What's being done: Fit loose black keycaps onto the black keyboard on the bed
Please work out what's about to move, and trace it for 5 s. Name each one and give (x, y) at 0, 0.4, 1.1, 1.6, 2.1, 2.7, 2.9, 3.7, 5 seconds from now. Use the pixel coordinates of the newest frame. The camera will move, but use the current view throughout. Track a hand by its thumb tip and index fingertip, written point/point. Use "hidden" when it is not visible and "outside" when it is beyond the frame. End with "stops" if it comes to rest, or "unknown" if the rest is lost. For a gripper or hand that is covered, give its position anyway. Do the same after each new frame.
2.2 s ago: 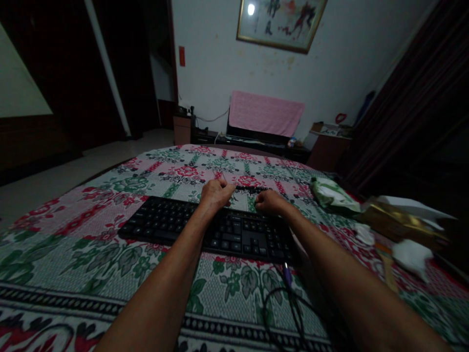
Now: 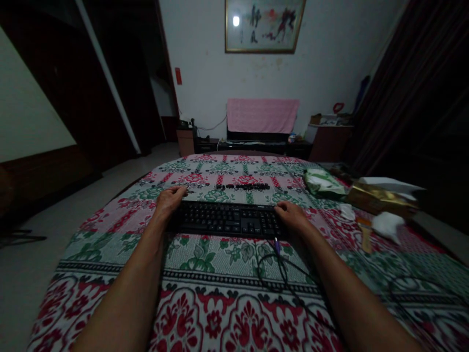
black-handled wire keycap puller: (178, 190) hidden hidden (196, 185) (233, 184) (241, 187) (244, 191) (257, 196) (254, 190)
left hand: (186, 189)/(187, 193) (177, 193)/(177, 197) (189, 191)/(188, 194) (205, 186)/(204, 190) (241, 191)/(242, 190) (245, 187)/(244, 190) (246, 191)/(248, 190) (245, 192)/(244, 185) (243, 225)/(239, 200)
right hand: (276, 208)/(275, 208) (277, 209)/(275, 209) (283, 202)/(282, 204) (275, 195)/(275, 194) (258, 195)/(254, 192) (247, 198)/(243, 196) (246, 201)/(242, 201) (255, 201)/(252, 202) (248, 194)/(249, 194)

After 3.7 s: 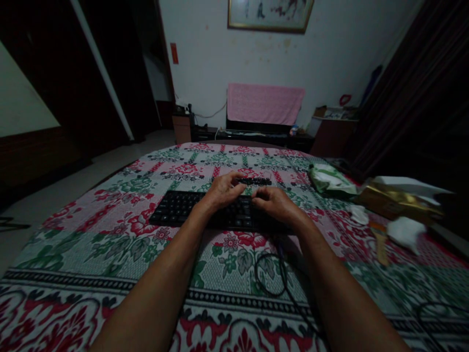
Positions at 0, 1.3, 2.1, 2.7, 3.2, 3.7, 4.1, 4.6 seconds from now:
black-handled wire keycap puller: (258, 194) (255, 186) (247, 185) (251, 188) (248, 183) (248, 186) (248, 194) (254, 176)
left hand: (245, 188)/(244, 179) (240, 227)/(236, 196) (241, 229)/(238, 196) (241, 229)/(237, 196) (240, 228)/(237, 197) (242, 233)/(237, 197) stops
right hand: (256, 200)/(252, 200) (247, 190)/(249, 190) (241, 193)/(243, 191) (243, 194)/(245, 193) (240, 190)/(244, 189) (241, 194)/(243, 193) (241, 201)/(242, 200) (242, 181)/(248, 183)

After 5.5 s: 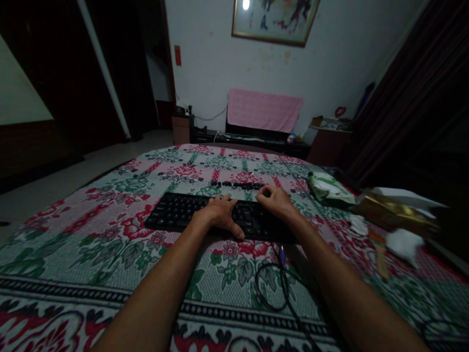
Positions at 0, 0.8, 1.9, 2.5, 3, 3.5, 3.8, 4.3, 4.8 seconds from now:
black-handled wire keycap puller: (266, 193) (256, 183) (250, 188) (244, 186) (243, 185) (242, 185) (242, 176) (242, 180) (242, 181)
right hand: (257, 194)/(259, 196) (251, 190)/(252, 188) (250, 198)/(250, 194) (242, 192)/(243, 188) (242, 193)/(241, 191) (242, 195)/(241, 193) (241, 186)/(241, 183) (241, 188)/(241, 184) unknown

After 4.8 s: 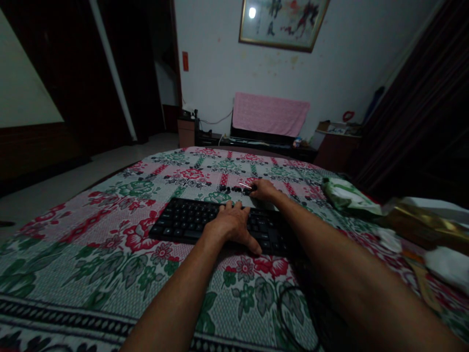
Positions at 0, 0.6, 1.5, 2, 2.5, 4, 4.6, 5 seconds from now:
black-handled wire keycap puller: (253, 186) (253, 187) (283, 184) (276, 198) (271, 201) (276, 200) (272, 202) (271, 203)
left hand: (261, 256)/(251, 211) (260, 255)/(251, 211) (272, 254)/(258, 208) (257, 255)/(246, 207) stops

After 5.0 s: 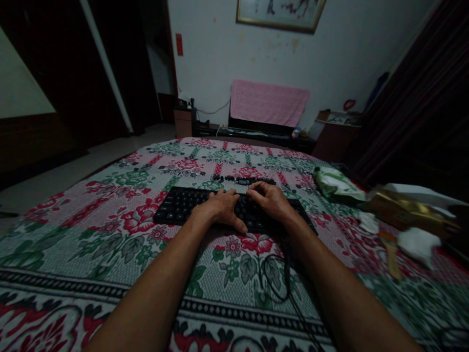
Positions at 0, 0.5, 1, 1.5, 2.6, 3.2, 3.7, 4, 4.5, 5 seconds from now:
black-handled wire keycap puller: (259, 190) (255, 196) (252, 186) (254, 187) (253, 186) (253, 190) (254, 186) (253, 187) (251, 195) (250, 184)

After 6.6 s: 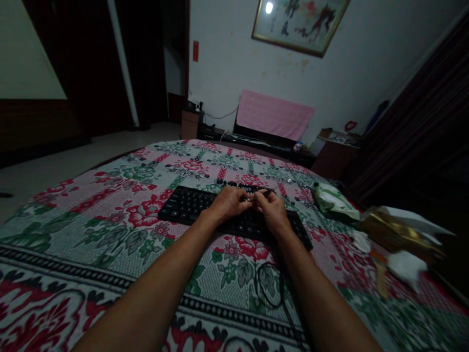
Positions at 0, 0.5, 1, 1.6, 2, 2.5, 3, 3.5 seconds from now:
black keycap: (249, 199) (250, 202) (252, 205) (255, 205) (243, 195) (235, 187) stops
left hand: (251, 204)/(250, 201) (251, 205)/(247, 205) (251, 207)/(251, 205) (256, 208)/(254, 208) (245, 197)/(245, 193) (234, 188)/(236, 186) stops

